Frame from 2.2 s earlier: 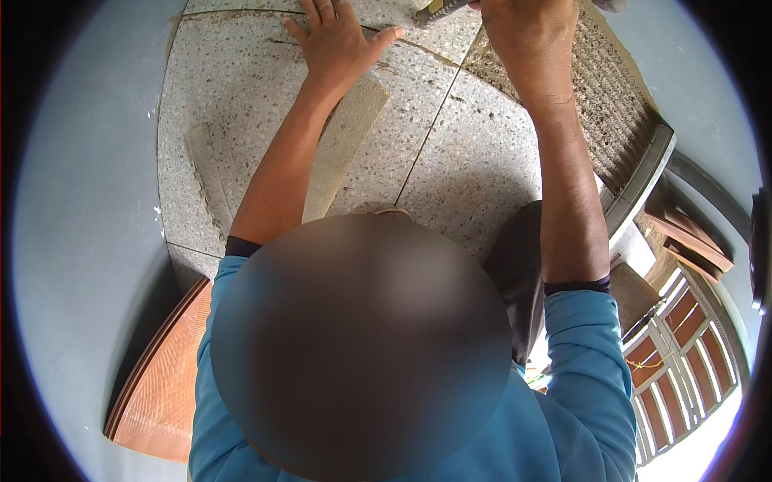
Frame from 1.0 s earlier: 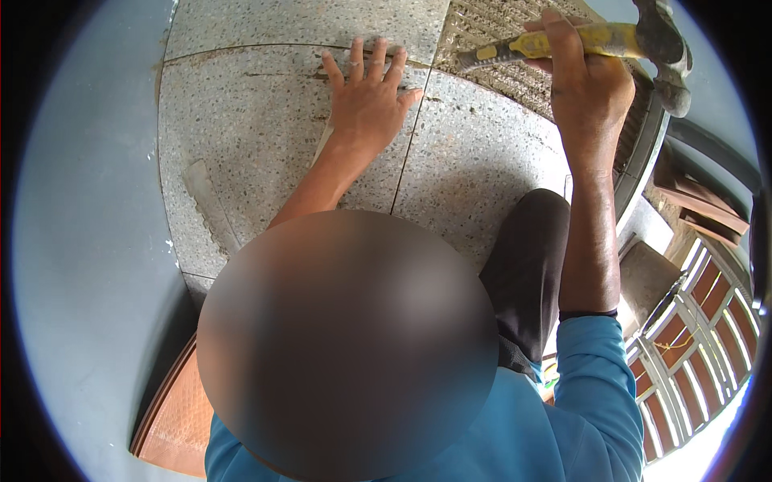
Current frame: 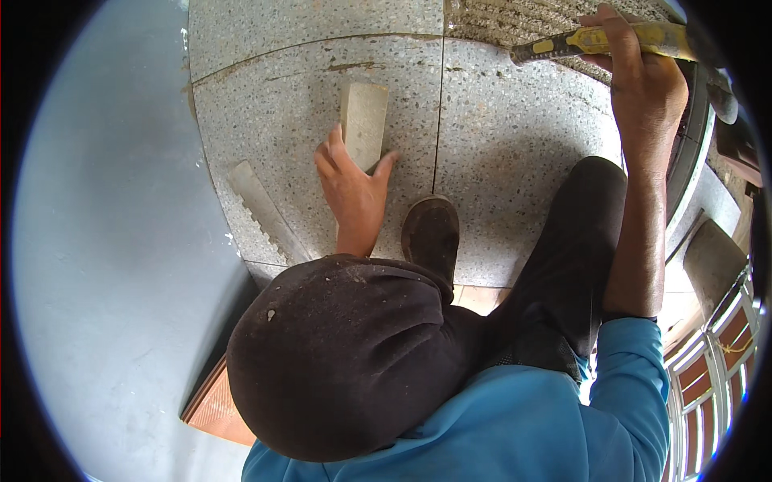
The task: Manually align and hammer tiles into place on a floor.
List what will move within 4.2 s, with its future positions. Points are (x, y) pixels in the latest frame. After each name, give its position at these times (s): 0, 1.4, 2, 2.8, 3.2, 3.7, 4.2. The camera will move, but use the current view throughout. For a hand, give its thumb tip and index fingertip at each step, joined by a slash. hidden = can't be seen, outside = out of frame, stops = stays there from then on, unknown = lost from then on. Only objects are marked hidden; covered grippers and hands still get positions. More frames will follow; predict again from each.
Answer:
yellow-handled claw hammer: (627, 40) (632, 49) (602, 54) stops
long wooden block: (361, 163) (390, 131) (385, 141) (385, 141) (315, 157) (242, 159) (239, 152)
notched metal spreader strip: (269, 217) (269, 217) (262, 211) (269, 254) stops
left hand: (387, 154)/(335, 131) (403, 108)/(353, 71) (282, 225)/(240, 235) (335, 225)/(285, 216) (348, 208)/(321, 206) (277, 180)/(259, 188) (268, 173)/(253, 182)
right hand: (622, 24)/(608, 19) (609, 39)/(596, 22) (621, 36)/(596, 30) (596, 33)/(580, 33) stops

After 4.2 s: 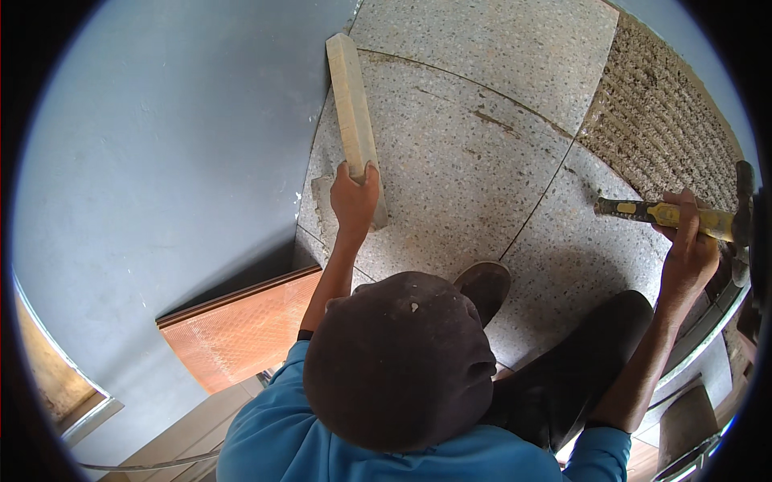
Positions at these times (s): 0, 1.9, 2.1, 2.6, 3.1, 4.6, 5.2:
yellow-handled claw hammer: (680, 217) hidden (686, 248) (683, 256) (684, 260) (702, 254) (639, 122)
long wooden block: (358, 133) (393, 129) (379, 127) (373, 168) stops
left hand: (371, 165)/(352, 164) (388, 83)/(363, 52) (355, 83)/(326, 64) (363, 54)/(342, 54) (371, 56)/(350, 47) unknown

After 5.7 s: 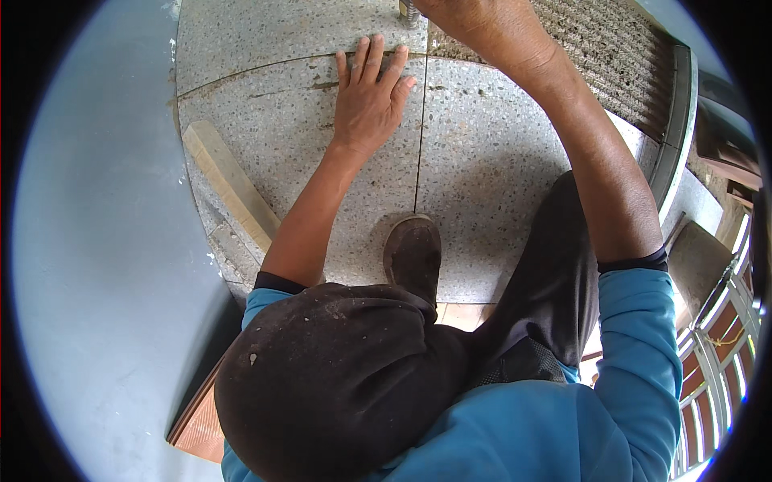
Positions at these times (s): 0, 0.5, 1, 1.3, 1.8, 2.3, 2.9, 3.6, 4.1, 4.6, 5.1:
yellow-handled claw hammer: (411, 7) (403, 9) (394, 8) (388, 10) (385, 11) (617, 30) (653, 117) (662, 133) (670, 186) (664, 201) (658, 215)
long wooden block: (239, 199) (239, 199) (239, 199) (239, 199) (239, 199) (239, 199) (320, 143) (394, 21) outside (423, 2) (425, 0)
right hand: outside outside outside outside outside (620, 10)/(602, 5) (655, 110)/(643, 87) (663, 120)/(651, 109) (688, 186)/(672, 172) (684, 209)/(675, 196) (686, 229)/(674, 211)

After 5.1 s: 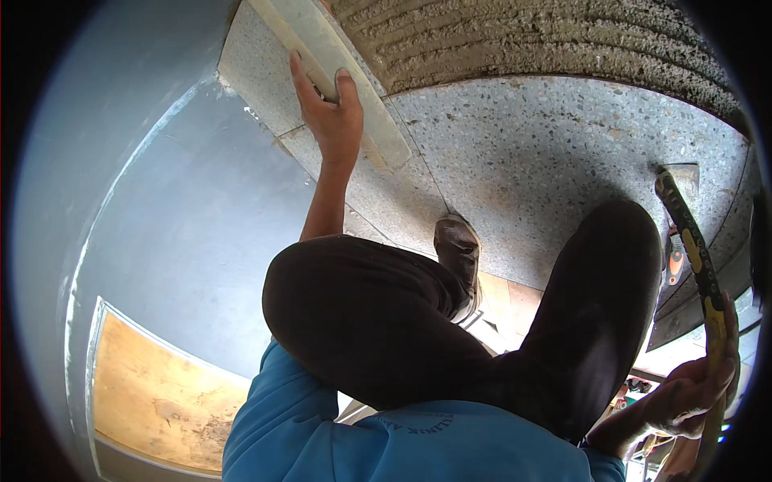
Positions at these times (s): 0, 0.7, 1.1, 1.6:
long wooden block: (332, 70) (322, 48) (317, 39) (313, 43)
left hand: (348, 74)/(297, 56) (351, 64)/(290, 53) (344, 57)/(286, 46) (342, 56)/(285, 43)
right hand: (727, 376)/(743, 325) (722, 364)/(719, 313) (722, 359)/(724, 318) (727, 354)/(726, 311)

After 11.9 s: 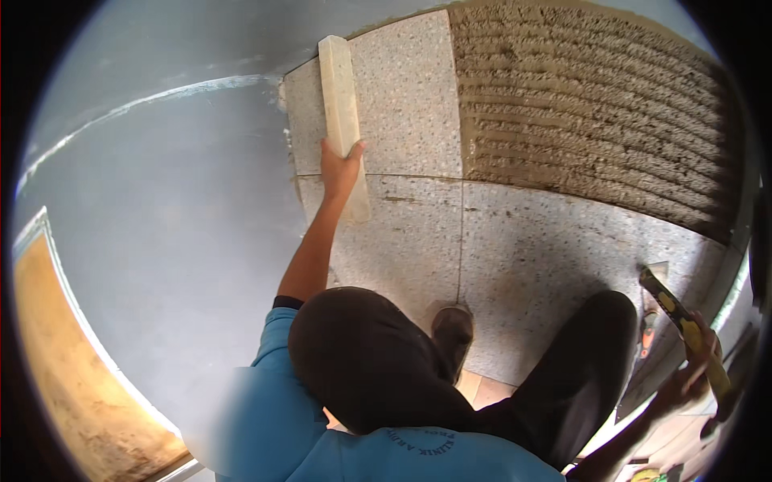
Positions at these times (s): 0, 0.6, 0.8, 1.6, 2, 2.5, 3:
yellow-handled claw hammer: (694, 334) (698, 323) (697, 311) (697, 301) (699, 294) (701, 293) (705, 288)
long wooden block: (345, 127) (359, 120) (363, 118) (416, 247) (420, 255) stops
left hand: (363, 140)/(337, 136) (371, 154)/(339, 145) (374, 159)/(348, 150) (411, 296)/(394, 283) (339, 193)/(319, 185) (325, 170)/(310, 165) (320, 170)/(308, 164)
right hand: (715, 341)/(704, 318) (715, 329)/(707, 308) (715, 311)/(707, 297) (715, 291)/(709, 284) (719, 287)/(713, 278) (721, 286)/(713, 280) (715, 285)/(719, 276)

